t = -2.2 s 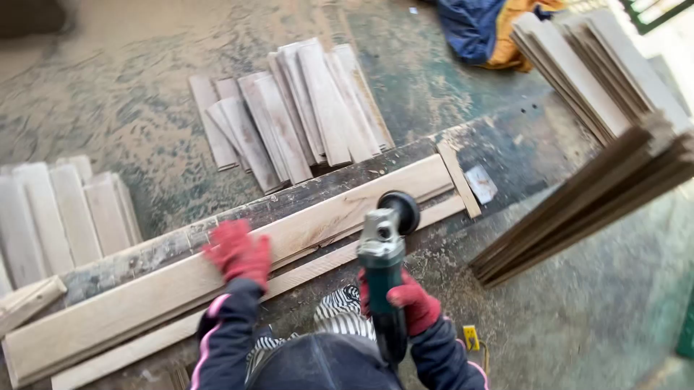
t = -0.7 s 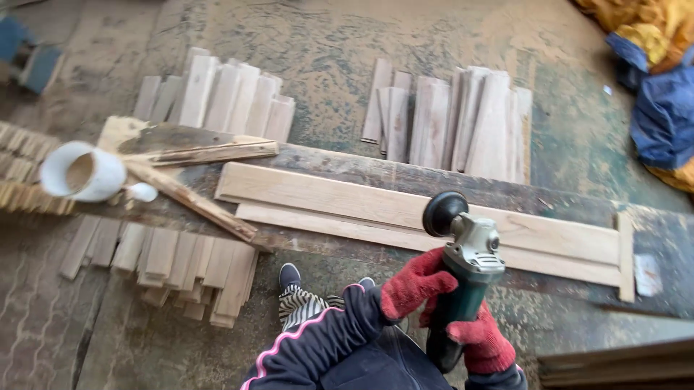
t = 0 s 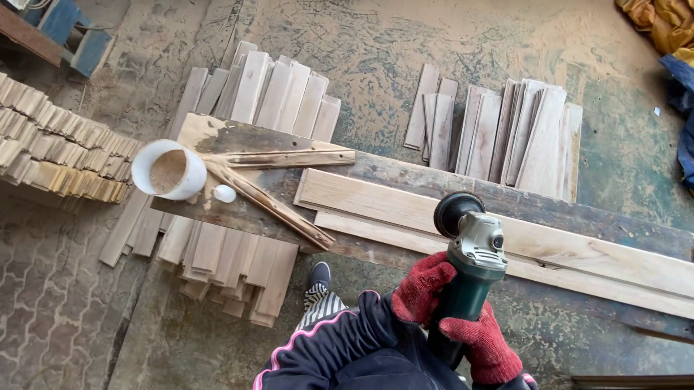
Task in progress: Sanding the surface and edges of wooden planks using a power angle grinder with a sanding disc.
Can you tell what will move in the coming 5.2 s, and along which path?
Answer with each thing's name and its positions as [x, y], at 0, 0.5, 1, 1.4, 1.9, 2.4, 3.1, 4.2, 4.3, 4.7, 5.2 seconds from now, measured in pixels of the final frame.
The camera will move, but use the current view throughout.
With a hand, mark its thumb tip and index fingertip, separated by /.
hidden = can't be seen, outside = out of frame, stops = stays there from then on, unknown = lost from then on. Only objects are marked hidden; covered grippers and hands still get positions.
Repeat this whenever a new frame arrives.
teal angle grinder with sanding disc: [468, 276] [441, 283] [439, 266] [423, 245] [430, 248] [426, 244] [398, 233] [339, 213] [335, 212] [366, 215] [421, 225]
left hand: [449, 272]/[465, 262] [424, 276]/[442, 268] [450, 290]/[455, 264] [444, 272]/[432, 255] [446, 274]/[434, 259] [442, 270]/[429, 256] [415, 257]/[406, 241] [361, 227]/[351, 220] [353, 222]/[350, 219] [386, 228]/[375, 221] [438, 245]/[423, 233]
right hand: [448, 329]/[442, 296] [412, 325]/[415, 297] [428, 319]/[431, 292] [417, 297]/[419, 286] [420, 296]/[423, 287] [417, 293]/[419, 285] [392, 279]/[395, 272] [333, 256]/[344, 245] [333, 256]/[343, 244] [359, 260]/[369, 249] [402, 269]/[412, 261]

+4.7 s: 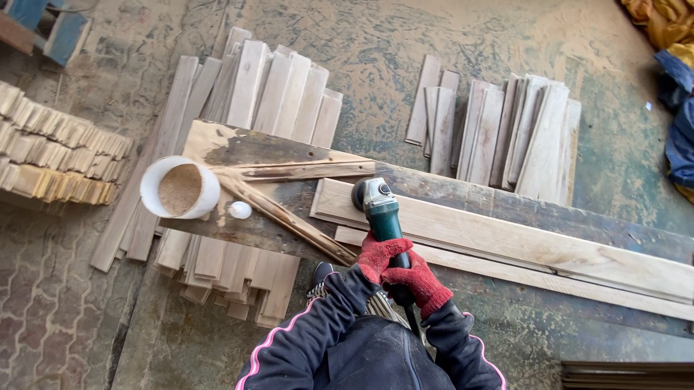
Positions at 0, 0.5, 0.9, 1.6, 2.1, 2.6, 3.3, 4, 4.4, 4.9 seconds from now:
teal angle grinder with sanding disc: [385, 224] [443, 236] [458, 236] [375, 212] [393, 217] [405, 220] [390, 227] [361, 223] [355, 227] [409, 222]
left hand: [405, 238]/[391, 229] [458, 257]/[441, 242] [472, 261]/[454, 245] [392, 226]/[379, 217] [408, 235]/[396, 224] [418, 238]/[406, 227] [404, 244]/[391, 232] [380, 230]/[369, 226] [377, 234]/[364, 228] [424, 241]/[411, 229]
right hand: [381, 275]/[389, 262] [427, 286]/[435, 275] [441, 285]/[450, 276] [363, 265]/[373, 250] [377, 270]/[387, 256] [387, 274]/[397, 261] [376, 283]/[386, 269] [359, 277]/[366, 263] [355, 282]/[363, 269] [391, 274]/[400, 262]

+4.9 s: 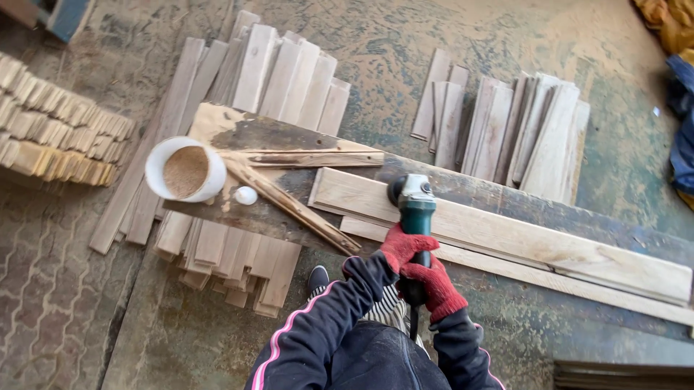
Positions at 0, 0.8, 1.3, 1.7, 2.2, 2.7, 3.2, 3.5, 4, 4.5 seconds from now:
teal angle grinder with sanding disc: [415, 219] [417, 219] [363, 205] [383, 211] [471, 247] [399, 226] [383, 229] [438, 245] [372, 233] [419, 241]
left hand: [429, 238]/[416, 226] [428, 237]/[415, 225] [380, 215]/[368, 209] [400, 227]/[386, 217] [477, 267]/[462, 251] [411, 244]/[399, 233] [399, 244]/[388, 234] [444, 264]/[430, 247] [391, 247]/[381, 239] [430, 261]/[418, 246]
right hand: [396, 272]/[405, 259] [394, 272]/[403, 260] [356, 258]/[363, 245] [376, 265]/[384, 252] [440, 286]/[449, 278] [380, 283]/[390, 268] [369, 282]/[379, 269] [408, 292]/[417, 280] [362, 289]/[372, 273] [397, 290]/[404, 280]

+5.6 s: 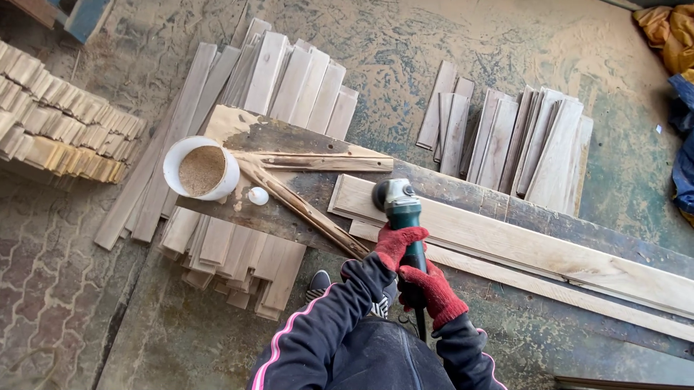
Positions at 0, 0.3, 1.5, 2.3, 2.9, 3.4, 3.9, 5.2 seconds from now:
teal angle grinder with sanding disc: [406, 225] [407, 225] [486, 252] [411, 228] [351, 220] [395, 222] [483, 261] [383, 241]
left hand: [426, 232]/[411, 224] [428, 234]/[414, 225] [504, 267]/[491, 258] [428, 239]/[418, 231] [376, 221]/[365, 217] [415, 227]/[402, 221] [497, 278]/[485, 263] [404, 248]/[391, 240]
right hand: [398, 269]/[405, 269] [401, 269]/[407, 270] [481, 289]/[468, 289] [411, 267]/[406, 268] [347, 256]/[357, 258] [388, 261]/[396, 263] [466, 298]/[459, 295] [378, 288]/[388, 286]

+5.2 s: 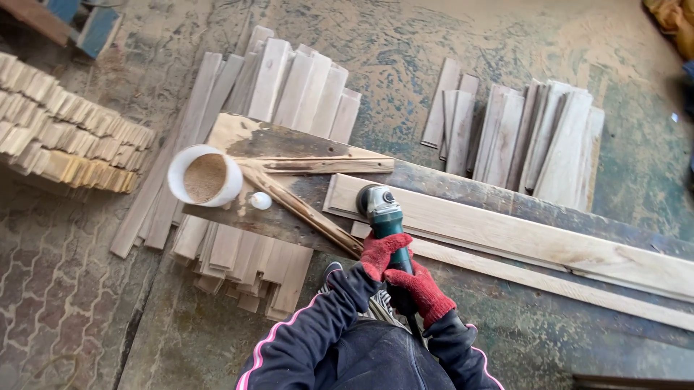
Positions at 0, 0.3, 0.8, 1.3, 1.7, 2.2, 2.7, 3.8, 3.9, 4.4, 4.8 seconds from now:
teal angle grinder with sanding disc: [388, 231] [450, 242] [452, 248] [386, 235] [366, 227] [360, 219] [454, 242] [368, 226] [386, 226] [445, 250] [381, 232]
left hand: [409, 238]/[396, 231] [465, 256]/[457, 248] [469, 264]/[459, 253] [403, 244]/[394, 234] [383, 232]/[377, 225] [381, 219]/[375, 218] [469, 256]/[459, 247] [390, 230]/[379, 222] [403, 236]/[395, 227] [461, 264]/[451, 253] [401, 241]/[392, 232]
right hand: [384, 276]/[393, 274] [442, 283]/[438, 283] [444, 290]/[440, 287] [388, 277]/[390, 275] [367, 268]/[372, 263] [361, 261]/[371, 259] [441, 279]/[433, 282] [368, 265]/[376, 266] [388, 268]/[389, 268] [435, 288]/[429, 291] [381, 273]/[385, 273]

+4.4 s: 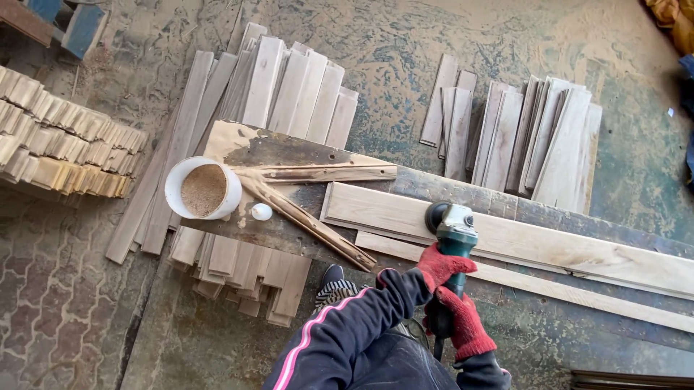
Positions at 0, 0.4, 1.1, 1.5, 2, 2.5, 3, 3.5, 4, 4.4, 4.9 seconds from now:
teal angle grinder with sanding disc: [452, 251] [388, 234] [460, 247] [466, 257] [397, 240] [460, 245] [450, 242] [477, 248] [538, 266] [477, 252] [533, 267]
left hand: [469, 267]/[458, 254] [408, 243]/[398, 233] [472, 260]/[462, 249] [477, 269]/[466, 260] [418, 247]/[406, 239] [474, 269]/[472, 247] [465, 257]/[461, 246] [494, 250]/[481, 244] [544, 268]/[535, 263] [490, 252]/[480, 253] [538, 266]/[526, 263]
right hand: [442, 291]/[436, 293] [388, 277]/[391, 276] [447, 284]/[448, 287] [451, 291]/[453, 295] [391, 279]/[398, 280] [452, 282]/[454, 284] [447, 283]/[448, 280] [472, 287]/[473, 283] [530, 302]/[532, 301] [482, 298]/[480, 285] [524, 304]/[525, 300]

